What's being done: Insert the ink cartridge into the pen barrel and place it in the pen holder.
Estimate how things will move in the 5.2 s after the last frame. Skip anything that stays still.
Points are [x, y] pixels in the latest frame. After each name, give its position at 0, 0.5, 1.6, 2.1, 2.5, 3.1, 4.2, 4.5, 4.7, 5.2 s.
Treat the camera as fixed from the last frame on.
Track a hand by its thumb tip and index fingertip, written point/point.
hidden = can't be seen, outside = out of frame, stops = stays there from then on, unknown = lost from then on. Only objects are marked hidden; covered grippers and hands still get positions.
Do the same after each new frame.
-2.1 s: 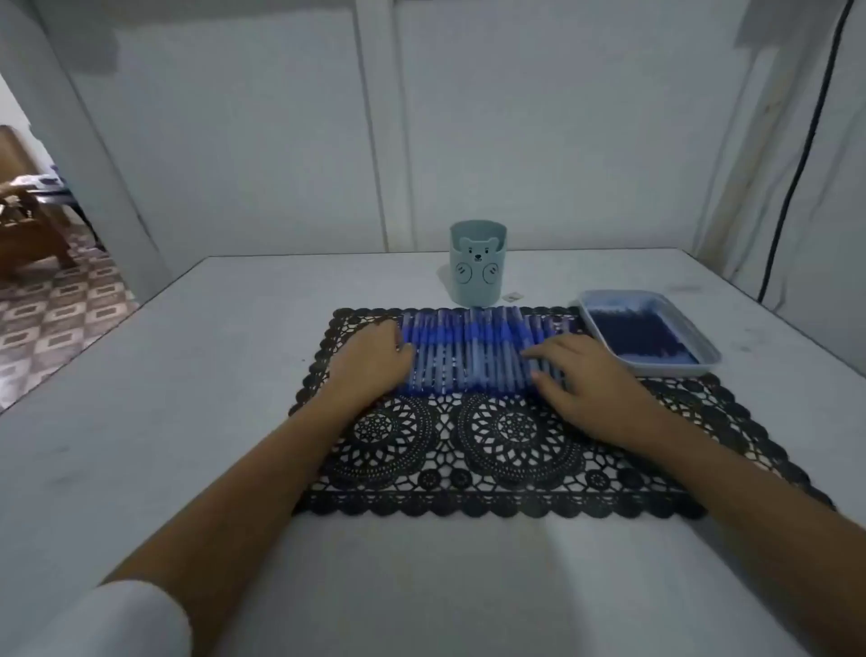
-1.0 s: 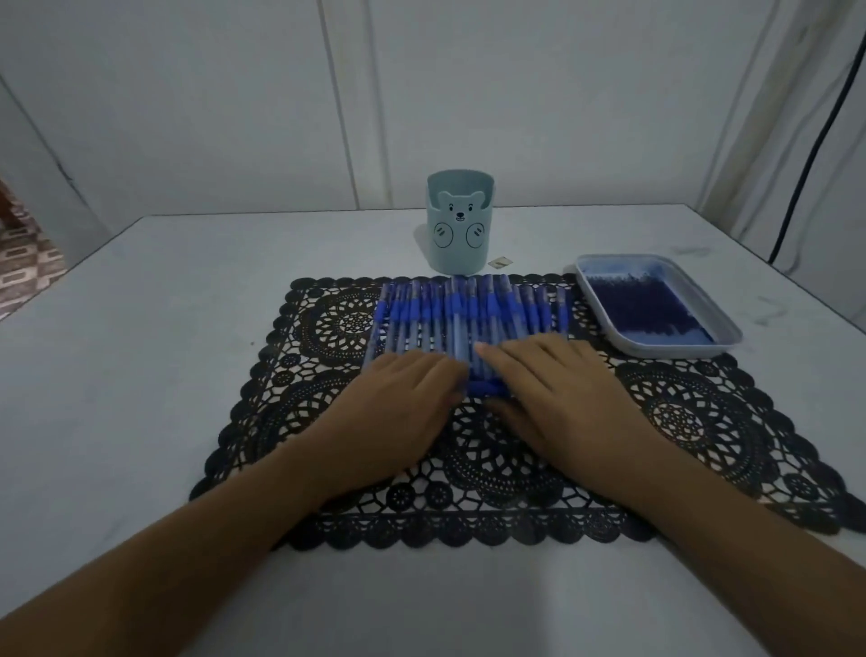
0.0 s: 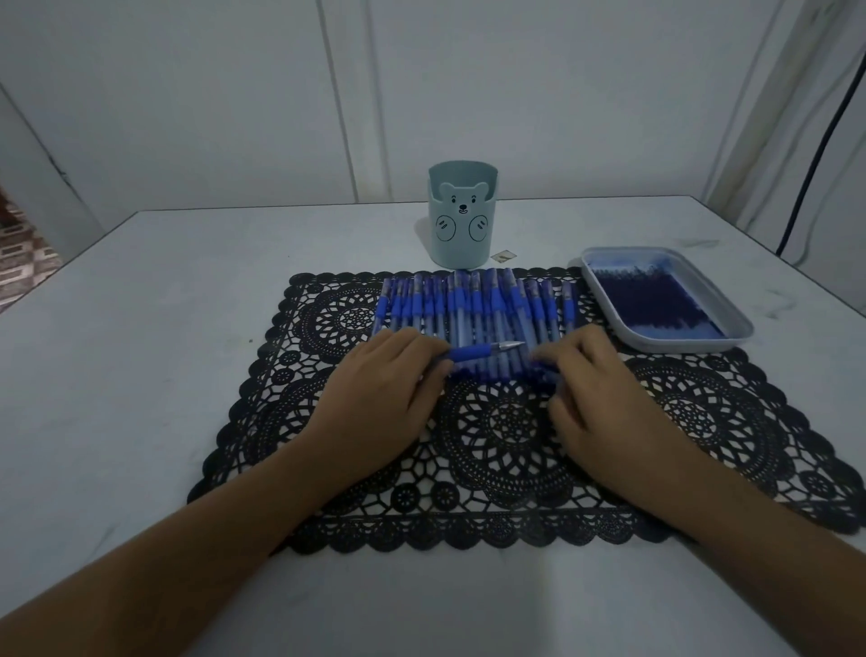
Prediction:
blue-grip pen barrel: [460, 354] [473, 370] [482, 378] [483, 379] [469, 366] [470, 369] [473, 369] [482, 379] [465, 360] [457, 355]
clear blue pen cap: [541, 366] [553, 424] stops
silver pen tip cone: [510, 345] [522, 367] [533, 375] [525, 374] [590, 325] hidden hidden hidden hidden hidden
pale empty ink cartridge: hidden hidden hidden hidden [525, 350] [527, 353] [532, 358] [528, 373] [549, 335] [600, 320]
left hand: [450, 361]/[447, 354] [462, 375]/[462, 365] [469, 379]/[477, 374] [470, 381]/[476, 373] [460, 366]/[466, 365] [462, 369]/[466, 367] [464, 374]/[467, 371] [471, 383]/[475, 378] [462, 363]/[460, 371] [446, 358]/[454, 372]
right hand: [549, 386]/[528, 353] [550, 348]/[534, 369] [511, 383]/[519, 376] [522, 370]/[517, 371] [598, 324]/[585, 308] [589, 364]/[579, 332] [561, 361]/[546, 356] [540, 373]/[520, 359] [610, 315]/[600, 317] [611, 328]/[623, 333]

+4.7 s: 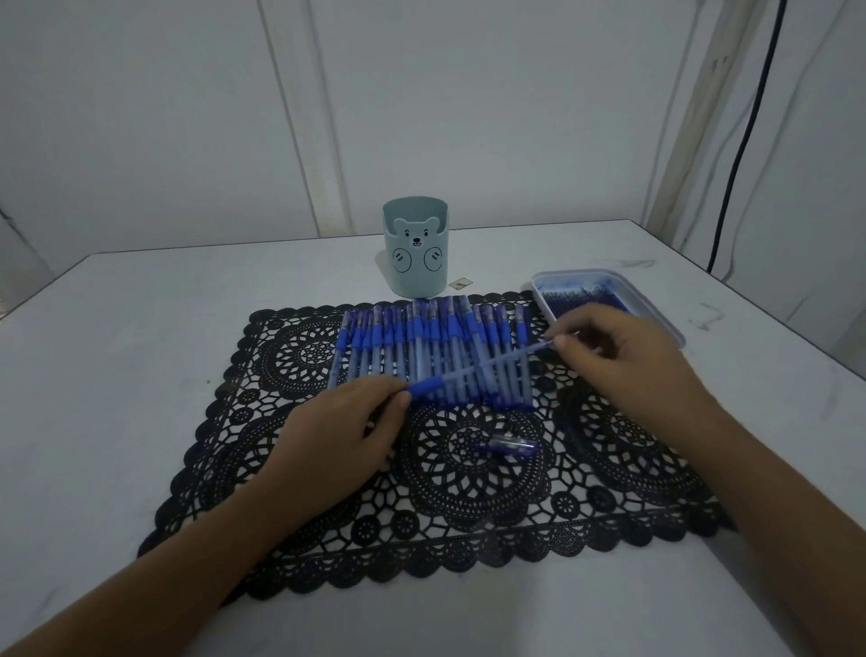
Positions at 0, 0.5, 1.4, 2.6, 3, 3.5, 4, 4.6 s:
silver pen tip cone: hidden hidden hidden hidden hidden hidden [505, 380] [469, 392]
pale empty ink cartridge: [498, 359] [548, 341] hidden hidden hidden hidden hidden hidden
dark blue ink cartridge: hidden hidden hidden [531, 317] [473, 348] [455, 359] [457, 363] hidden
left hand: [417, 391]/[417, 398] [402, 387]/[412, 400] [407, 389]/[418, 387] [407, 388]/[421, 393] [405, 385]/[421, 389] [404, 386]/[419, 388] [406, 388]/[421, 394] [421, 404]/[436, 395]
right hand: [551, 337]/[542, 339] [558, 348]/[569, 352] [579, 324]/[598, 332] [501, 335]/[491, 333] [482, 362]/[464, 351] [532, 386]/[509, 377] [497, 382]/[492, 383] [462, 369]/[466, 401]

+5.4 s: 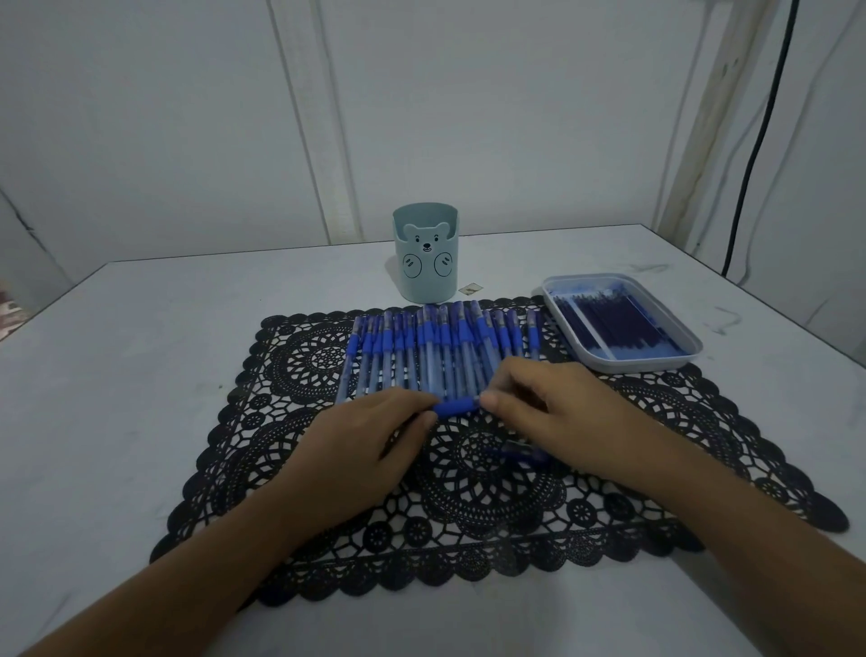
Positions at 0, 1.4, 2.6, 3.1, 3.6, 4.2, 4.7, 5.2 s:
blue-grip pen barrel: [451, 406] [438, 396] [407, 325] [420, 171] [456, 228] stops
blue-grip pen barrel: hidden [346, 362] [346, 362] [346, 362] [346, 362] [340, 333] [453, 405] [458, 421]
clear blue pen cap: [525, 454] [522, 361] [443, 302] [414, 133] [469, 210] stops
left hand: [437, 411]/[451, 401] [430, 402]/[440, 396] [413, 333]/[411, 318] [414, 162]/[412, 160] [369, 258]/[374, 260] [331, 336]/[331, 337] [447, 408]/[451, 400] [443, 417]/[446, 404]
right hand: [475, 393]/[487, 413] [501, 369]/[491, 356] [491, 352]/[488, 314] [489, 375]/[491, 332] [488, 376]/[489, 332] [489, 374]/[487, 332] [462, 414]/[462, 398] [456, 429]/[447, 410]

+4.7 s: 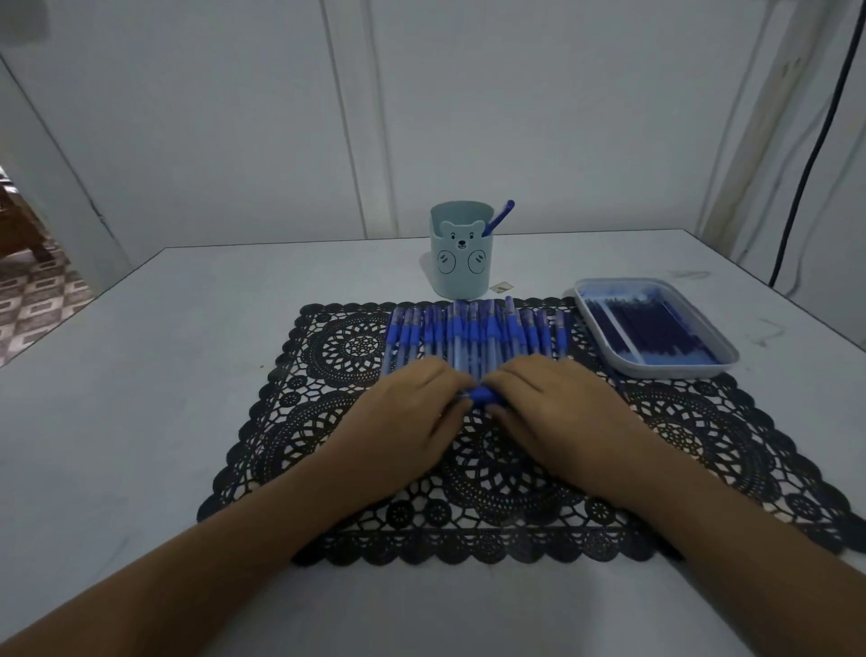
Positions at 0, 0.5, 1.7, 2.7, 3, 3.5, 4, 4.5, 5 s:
blue-grip pen barrel: [478, 394] [481, 408] [474, 400] [470, 393] [448, 372] [450, 374] [460, 379] [447, 363] [452, 366]
silver pen tip cone: hidden hidden hidden [511, 391] [530, 374] hidden hidden hidden hidden
pale empty ink cartridge: hidden hidden hidden hidden [488, 360] [490, 361] [497, 371] [605, 292] [592, 355]
left hand: [472, 399]/[475, 393] [467, 408]/[471, 396] [458, 401]/[463, 392] [452, 394]/[459, 387] [437, 373]/[443, 374] [439, 375]/[445, 374] [446, 383]/[454, 378] [428, 370]/[439, 368] [432, 374]/[441, 367]
right hand: [486, 407]/[487, 391] [480, 419]/[471, 401] [501, 388]/[515, 406] [507, 384]/[509, 393] [524, 383]/[512, 369] [490, 433]/[470, 419] [507, 369]/[496, 354] [659, 291]/[656, 304] [586, 354]/[608, 341]

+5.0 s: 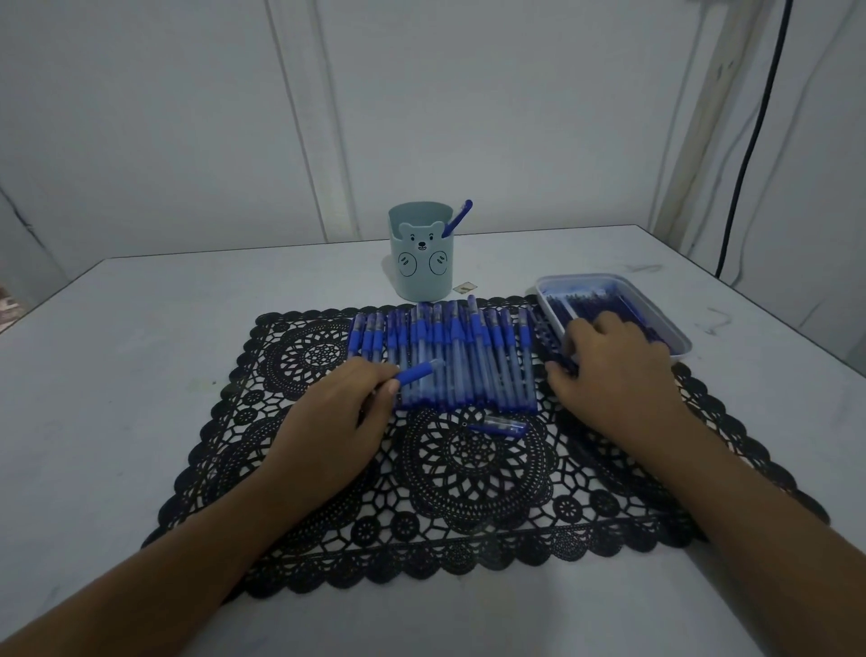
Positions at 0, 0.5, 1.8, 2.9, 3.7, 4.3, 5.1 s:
blue-grip pen barrel: [410, 374] [414, 378] [417, 376] [416, 376] [414, 373] [416, 376] [426, 387]
silver pen tip cone: hidden hidden hidden hidden hidden [483, 344] [467, 375]
dark blue ink cartridge: hidden hidden [533, 321] [530, 327] [463, 349] [457, 359] hidden
left hand: [394, 381]/[405, 373] [403, 381]/[411, 381] [401, 382]/[412, 377] [402, 380]/[414, 376] [402, 377]/[414, 370] [404, 379]/[417, 375] [414, 391]/[425, 386]
right hand: [549, 351]/[570, 337] [588, 333]/[598, 352] [489, 339]/[484, 339] [483, 350]/[474, 349] [454, 389]/[442, 367] [486, 346]/[478, 335] [465, 370]/[464, 380]

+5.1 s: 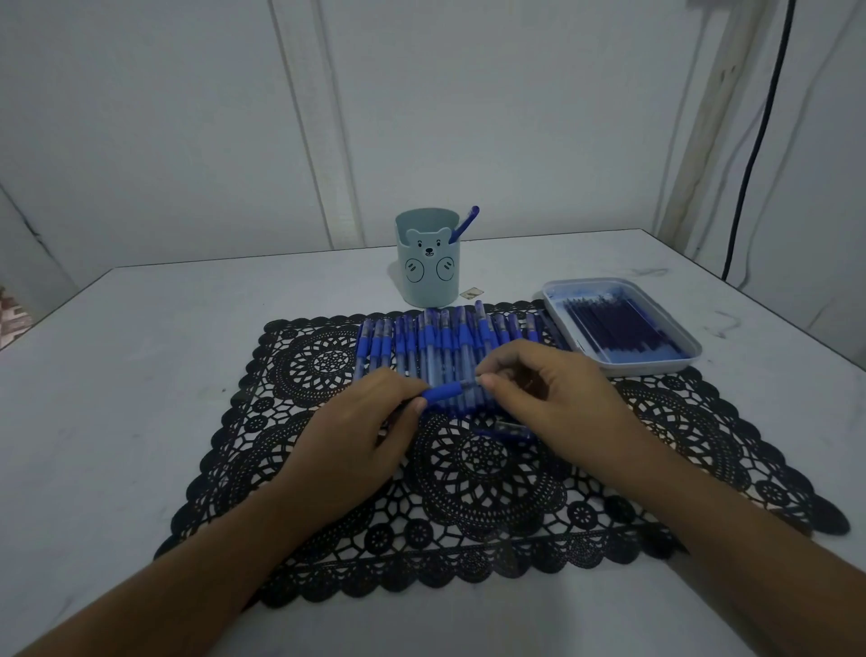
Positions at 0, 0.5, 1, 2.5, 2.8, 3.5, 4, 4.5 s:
blue-grip pen barrel: [438, 393] [444, 399] [445, 400] [436, 391] [437, 394] [397, 280] [424, 192] [436, 223]
clear blue pen cap: [505, 431] [505, 431] hidden [510, 365] [485, 380] [434, 260] [419, 161] [437, 213]
left hand: [426, 397]/[436, 392] [427, 405]/[441, 395] [429, 405]/[444, 395] [431, 394]/[438, 388] [428, 394]/[438, 392] [399, 284]/[399, 263] [421, 188]/[420, 190] [376, 271]/[378, 273]
right hand: [477, 376]/[476, 386] [473, 385]/[477, 395] [470, 398]/[475, 401] [500, 369]/[495, 358] [474, 388]/[462, 375] [485, 352]/[487, 311] [481, 381]/[481, 333] [480, 381]/[479, 334]

